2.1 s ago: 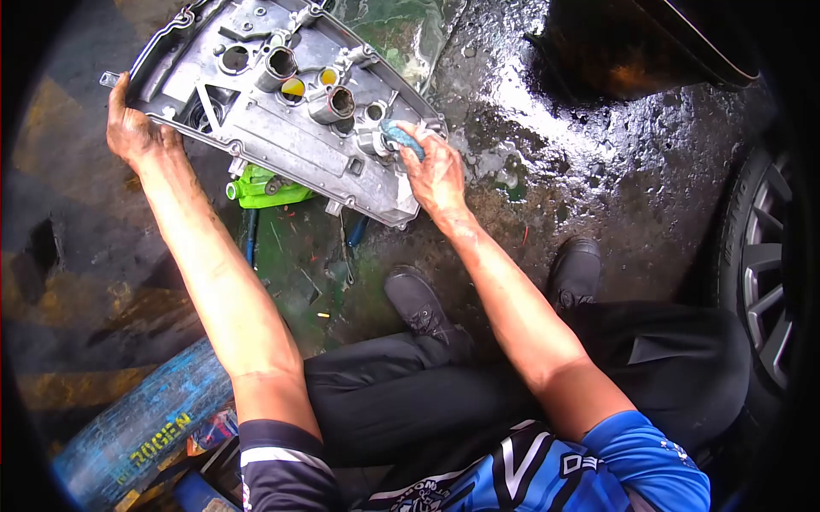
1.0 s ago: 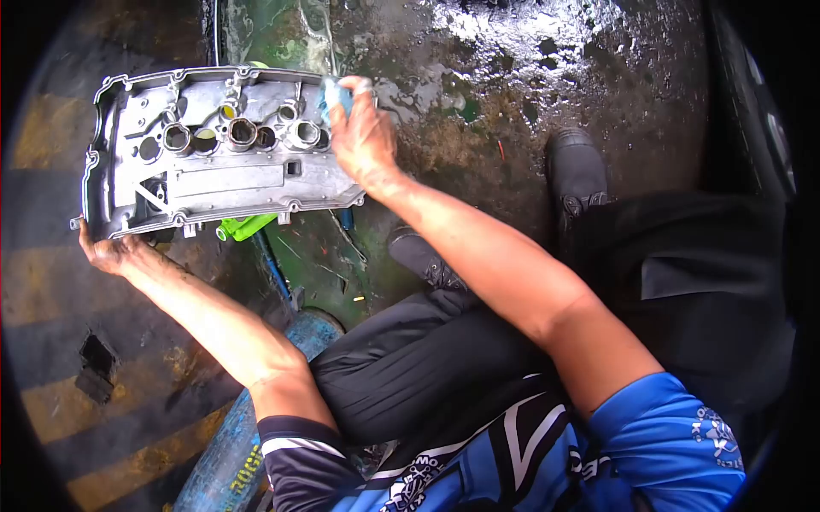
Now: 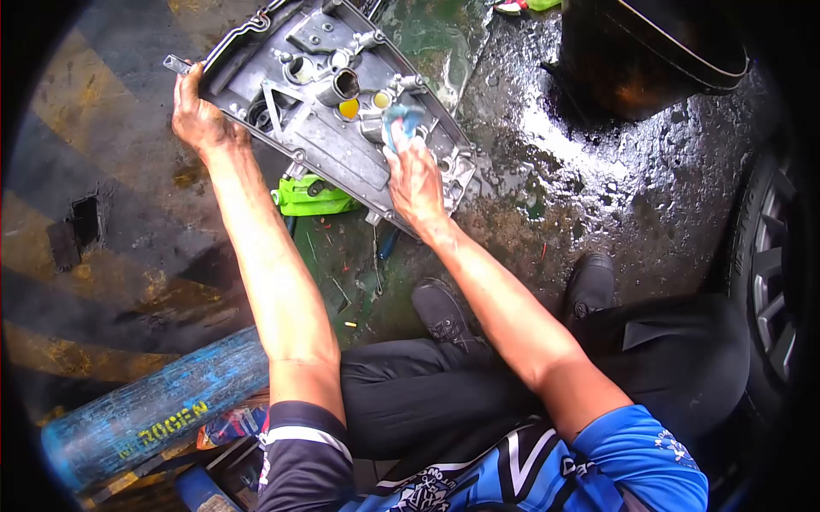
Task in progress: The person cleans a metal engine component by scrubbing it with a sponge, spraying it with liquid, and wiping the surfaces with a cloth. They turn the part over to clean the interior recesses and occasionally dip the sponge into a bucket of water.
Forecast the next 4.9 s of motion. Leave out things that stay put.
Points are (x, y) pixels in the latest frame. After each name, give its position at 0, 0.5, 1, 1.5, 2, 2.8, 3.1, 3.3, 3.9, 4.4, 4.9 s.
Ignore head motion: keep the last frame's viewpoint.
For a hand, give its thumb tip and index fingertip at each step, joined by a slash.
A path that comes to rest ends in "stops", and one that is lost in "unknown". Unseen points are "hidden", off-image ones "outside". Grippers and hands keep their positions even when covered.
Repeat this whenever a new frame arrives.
blue sponge: (401, 124) (397, 138) (408, 137) (445, 102) (394, 143) (411, 145) (469, 113) (455, 112) (433, 115) (393, 111) (392, 120)
right hand: (390, 154)/(390, 126) (388, 154)/(387, 136) (415, 148)/(399, 134) (437, 118)/(451, 89) (387, 142)/(382, 144) (406, 145)/(400, 145) (473, 110)/(472, 104) (445, 122)/(466, 105) (430, 114)/(427, 92) (404, 132)/(412, 90) (389, 151)/(393, 136)

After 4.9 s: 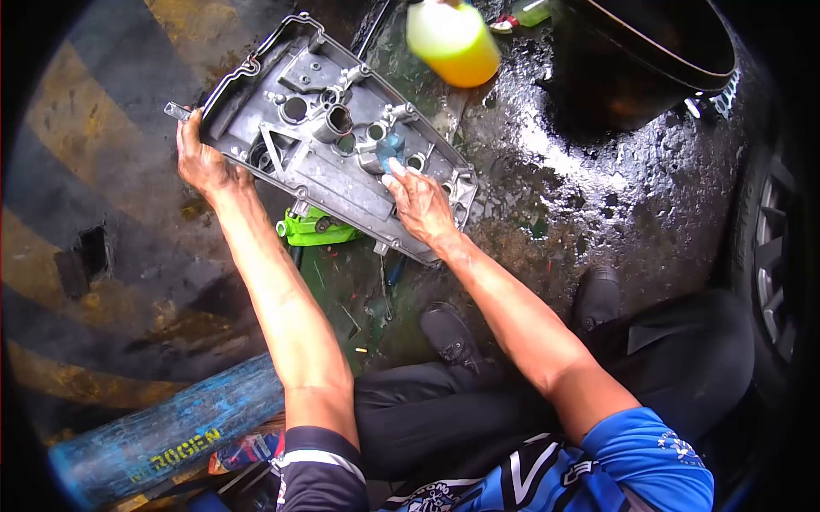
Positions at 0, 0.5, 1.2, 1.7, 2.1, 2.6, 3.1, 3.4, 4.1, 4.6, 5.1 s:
silver metal engine valve cover: (333, 138) (336, 136) (327, 154) (333, 152) (333, 145) (333, 128) (285, 126) (302, 143) (302, 159) (307, 148) (309, 147)
blue sponge: (389, 152) (392, 176) (393, 156) (395, 160) (490, 69) outside outside outside (347, 132) (355, 101) (353, 142)
left hand: (194, 116)/(195, 106) (193, 115)/(192, 101) (195, 106)/(195, 96) (198, 106)/(200, 94) (206, 93)/(208, 86) (200, 117)/(201, 101) (197, 123)/(199, 107) (199, 108)/(194, 101) (192, 101)/(191, 94) (193, 105)/(190, 98) (192, 110)/(190, 103)
right hand: (389, 183)/(392, 167) (385, 176)/(381, 182) (402, 187)/(392, 162) (410, 163)/(393, 156) (407, 172)/(409, 169) outside (606, 48)/(596, 41) outside (360, 147)/(363, 94) (350, 120)/(354, 94) (335, 139)/(347, 127)

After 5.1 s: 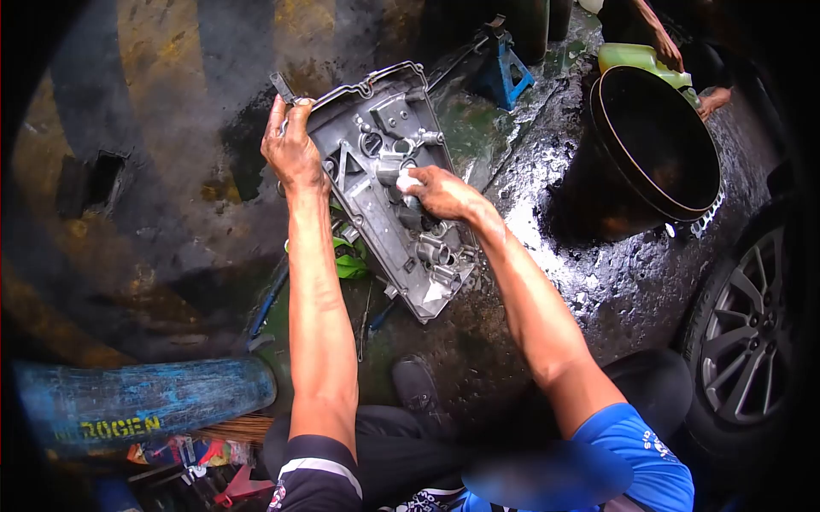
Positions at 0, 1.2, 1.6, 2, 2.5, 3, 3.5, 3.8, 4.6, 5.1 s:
silver metal engine valve cover: (387, 186) (385, 191) (398, 188) (400, 178) (400, 191) (414, 197) (438, 207) (468, 192) (442, 150) (416, 161)
blue sponge: (410, 195) (410, 179) (479, 173) (414, 174) (407, 185) (499, 180) hidden hidden (455, 207) (667, 57)
left hand: (304, 100)/(296, 91) (305, 101)/(293, 90) (297, 108)/(296, 97) (291, 112)/(291, 99) (299, 106)/(302, 96) (322, 93)/(316, 78) (358, 85)/(360, 67) (361, 58)/(390, 51) (422, 48)/(359, 41) (332, 75)/(322, 76)
right hand: (400, 186)/(405, 179) (415, 189)/(415, 181) (477, 179)/(482, 170) (407, 200)/(409, 181) (408, 197)/(403, 185) (509, 175)/(502, 161) (494, 149)/(490, 141) (539, 157)/(538, 146) (416, 231)/(469, 199) (653, 69)/(657, 62)

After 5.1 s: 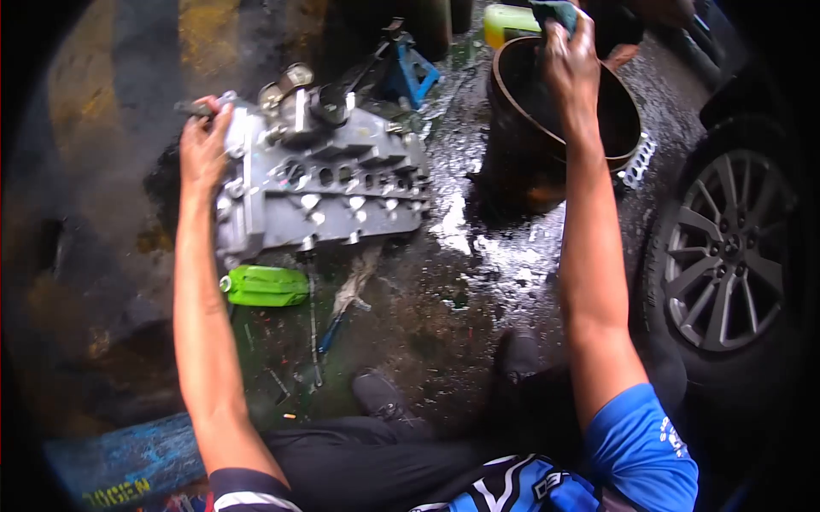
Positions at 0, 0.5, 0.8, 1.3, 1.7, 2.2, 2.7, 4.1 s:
silver metal engine valve cover: (320, 173) (310, 158) (300, 163) (314, 174) (313, 177) (321, 176) (315, 178) (330, 180)
blue sponge: (555, 14) (539, 15) (531, 16) (518, 18) (381, 184) (330, 206) (342, 185) (330, 208)
left hand: (231, 105)/(223, 108) (232, 108)/(219, 118) (233, 116)/(220, 123) (249, 108)/(220, 81) (243, 103)/(230, 113) (235, 96)/(226, 105) (234, 101)/(223, 111) (240, 97)/(227, 103)
right hand: (541, 28)/(546, 22) (519, 128)/(507, 122) (525, 139)/(513, 134) (524, 37)/(522, 23) (380, 181)/(394, 160) (331, 208)/(328, 183) (353, 200)/(349, 170) (334, 204)/(346, 183)

